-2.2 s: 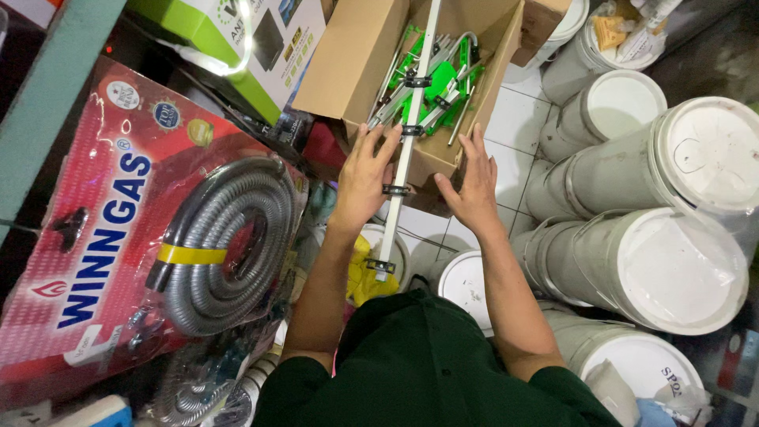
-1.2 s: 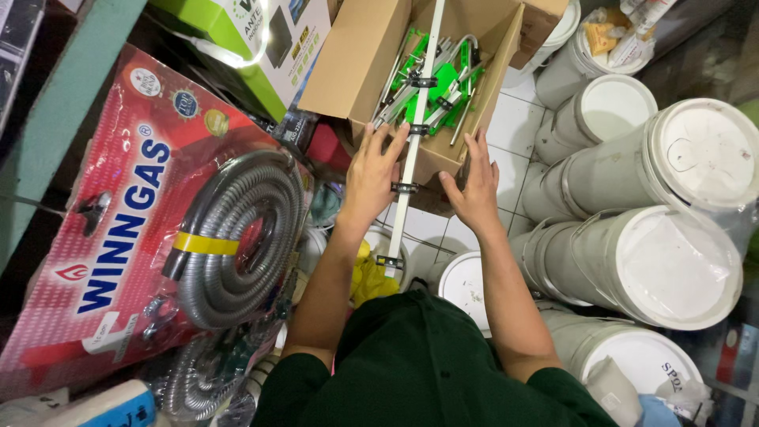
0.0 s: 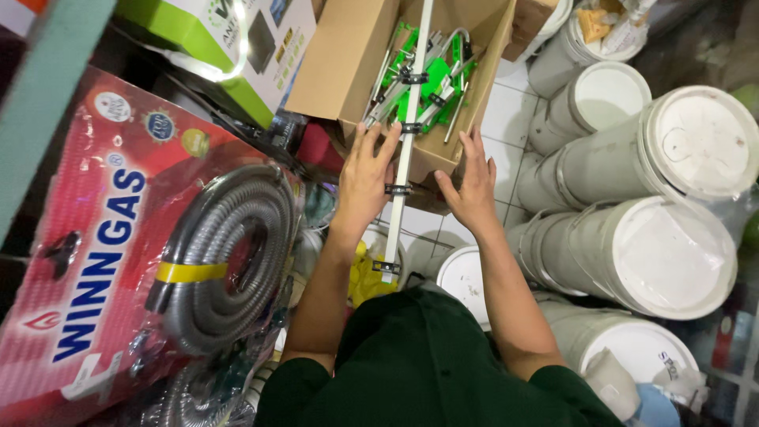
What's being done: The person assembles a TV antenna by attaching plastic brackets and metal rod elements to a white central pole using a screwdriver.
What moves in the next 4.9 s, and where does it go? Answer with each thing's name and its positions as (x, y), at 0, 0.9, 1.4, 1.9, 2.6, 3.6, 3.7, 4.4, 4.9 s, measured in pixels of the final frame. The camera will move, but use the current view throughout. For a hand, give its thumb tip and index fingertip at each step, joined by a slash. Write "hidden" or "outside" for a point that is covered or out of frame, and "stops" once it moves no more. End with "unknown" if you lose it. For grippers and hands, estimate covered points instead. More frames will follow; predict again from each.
white antenna pole with black brackets: (416, 77) (416, 77) (416, 77) (416, 77) (416, 77) (416, 77) (416, 77) (416, 77) outside
left hand: (389, 163)/(397, 124) (389, 166)/(398, 126) (374, 144)/(391, 108) (355, 155)/(354, 112) (492, 49)/(487, 1) outside outside outside outside
right hand: (436, 175)/(464, 134) (442, 176)/(467, 135) (446, 151)/(467, 113) (453, 126)/(450, 104) (507, 13)/outside outside outside outside outside

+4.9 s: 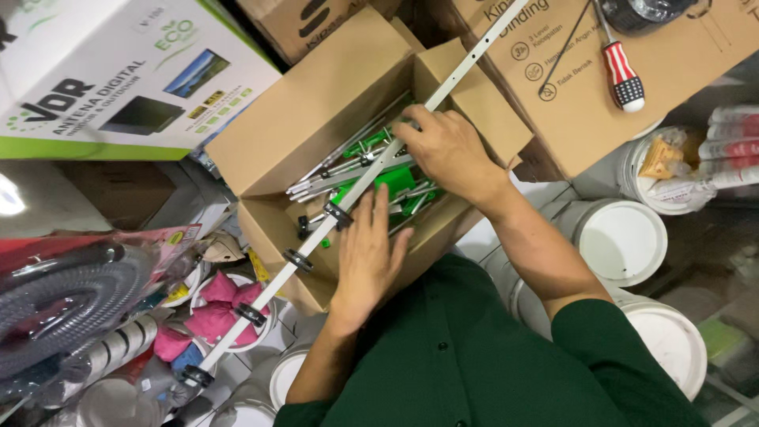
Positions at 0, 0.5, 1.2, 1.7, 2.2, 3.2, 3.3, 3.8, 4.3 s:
white antenna pole with black brackets: (382, 161) (412, 169) (456, 175) (469, 180) (486, 194) (577, 137) (586, 116) (483, 180) (453, 177)
left hand: (409, 231)/(380, 185) (408, 232)/(380, 193) (433, 194)/(437, 172) (457, 193)/(457, 173) (492, 201)/(493, 178) (511, 236)/(506, 195) (513, 231)/(509, 188) (484, 189)/(490, 175) (451, 178)/(463, 177)
right hand: (409, 143)/(395, 129) (454, 152)/(446, 137) (509, 169)/(506, 148) (504, 191)/(512, 162) (503, 200)/(510, 188) (585, 137)/(574, 127) (582, 139)/(572, 129) (509, 189)/(516, 173) (489, 190)/(494, 174)

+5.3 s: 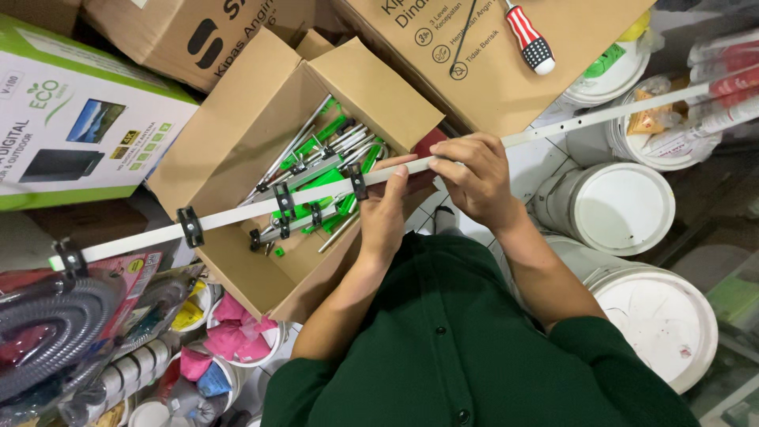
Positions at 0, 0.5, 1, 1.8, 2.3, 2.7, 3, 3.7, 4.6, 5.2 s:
white antenna pole with black brackets: (415, 166) (359, 166) (297, 184) (295, 188) (298, 185) (301, 184) (302, 184) (303, 178) (362, 180) (363, 185)
black plastic bracket: hidden hidden hidden hidden hidden hidden hidden (376, 143) (367, 175) (368, 182)
left hand: (400, 170)/(413, 158) (342, 176)/(350, 158) (280, 204)/(285, 176) (277, 210)/(286, 181) (281, 206)/(290, 179) (285, 205)/(293, 178) (284, 206)/(293, 178) (284, 200)/(291, 174) (345, 193)/(354, 171) (353, 193)/(360, 172)
right hand: (434, 165)/(433, 161) (442, 165)/(446, 151) (401, 174)/(396, 163) (391, 131)/(374, 120) (372, 115)/(363, 105) (363, 113)/(361, 103) (365, 110)/(365, 102) (384, 138)/(379, 122) (366, 172)/(362, 156) (368, 175)/(365, 166)

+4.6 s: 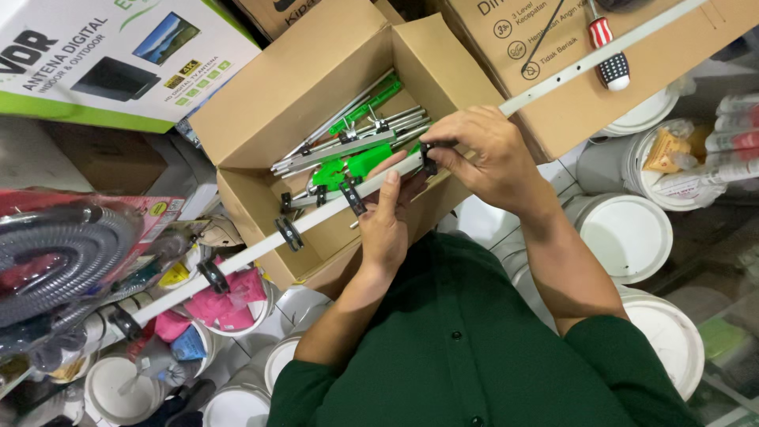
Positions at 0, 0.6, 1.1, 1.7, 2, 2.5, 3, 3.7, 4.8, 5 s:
white antenna pole with black brackets: (409, 165) (409, 170) (406, 174) (406, 174) (406, 175) (403, 175) (391, 176) (368, 169) (326, 174) (330, 173)
black plastic bracket: (429, 158) (428, 165) (425, 171) (425, 171) (425, 171) (421, 172) (405, 174) (371, 170) (328, 173) (333, 172)
left hand: (391, 175)/(401, 155) (399, 177)/(407, 157) (416, 177)/(405, 163) (414, 177)/(406, 162) (415, 177)/(406, 162) (419, 178)/(403, 164) (401, 179)/(385, 169) (370, 173)/(351, 169) (324, 178)/(312, 174) (330, 176)/(317, 172)
right hand: (429, 155)/(430, 138) (429, 158)/(428, 148) (425, 164)/(424, 154) (429, 162)/(426, 153) (428, 160)/(427, 152) (422, 164)/(424, 155) (410, 174)/(402, 155) (441, 128)/(435, 111) (401, 114)/(399, 111) (415, 120)/(422, 119)

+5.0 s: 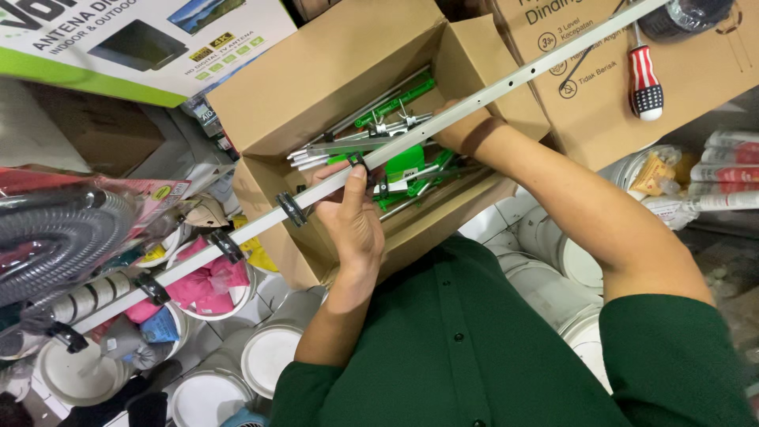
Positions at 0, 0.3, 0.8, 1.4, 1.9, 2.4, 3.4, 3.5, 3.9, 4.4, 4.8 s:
white antenna pole with black brackets: (356, 167) (361, 167) (369, 165) (369, 165) (369, 165) (370, 165) (381, 164) (389, 162) (449, 144) (554, 119) (584, 115)
black plastic bracket: (359, 166) (365, 165) (373, 163) (373, 163) (373, 163) (374, 163) (385, 161) (391, 159) (450, 142) (558, 118) (587, 115)
small metal screw: hidden hidden hidden hidden hidden hidden hidden hidden (526, 149) (621, 134) (652, 116)
left hand: (357, 171)/(341, 164) (361, 168)/(345, 162) (370, 169)/(355, 162) (371, 168)/(356, 160) (370, 168)/(355, 160) (371, 169)/(356, 161) (383, 168)/(367, 160) (389, 166)/(373, 158) (449, 145)/(431, 137) (558, 124)/(540, 115) (585, 120)/(565, 112)
right hand: (434, 122)/(440, 122) (436, 128)/(443, 127) (438, 125)/(448, 128) (437, 124)/(447, 127) (438, 126)/(446, 129) (443, 120)/(453, 121) (450, 129)/(453, 129) (464, 138)/(462, 135) (533, 155)/(529, 146) (628, 133)/(622, 124) (664, 119)/(656, 113)

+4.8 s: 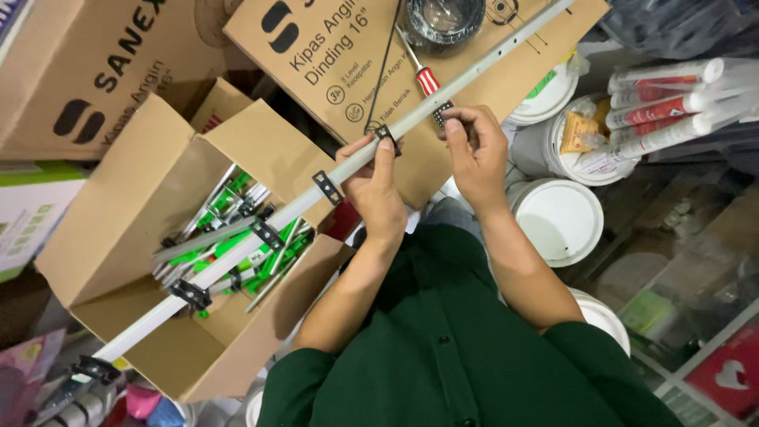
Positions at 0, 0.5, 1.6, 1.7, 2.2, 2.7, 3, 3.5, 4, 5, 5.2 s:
white antenna pole with black brackets: (384, 140) (364, 148) (388, 141) (389, 142) (392, 141) stops
black plastic bracket: (387, 139) (365, 147) (392, 139) (392, 139) (394, 140) stops
small metal screw: (444, 122) (434, 128) (395, 137) (395, 136) (394, 134) (391, 134) hidden hidden hidden hidden hidden
left hand: (385, 145)/(369, 142) (365, 151)/(349, 148) (389, 141)/(377, 138) (389, 142)/(380, 138) (387, 145)/(379, 135) (391, 146)/(382, 136) (391, 147)/(383, 137) (393, 150)/(384, 132) (394, 160)/(394, 150) (391, 140)/(393, 123) (390, 143)/(394, 128)
right hand: (452, 123)/(448, 118) (438, 137)/(439, 124) (403, 142)/(402, 130) (402, 141)/(403, 131) (402, 138)/(399, 127) (401, 141)/(395, 131) (399, 139)/(399, 130) (397, 139)/(400, 129) (399, 136)/(400, 126) stops

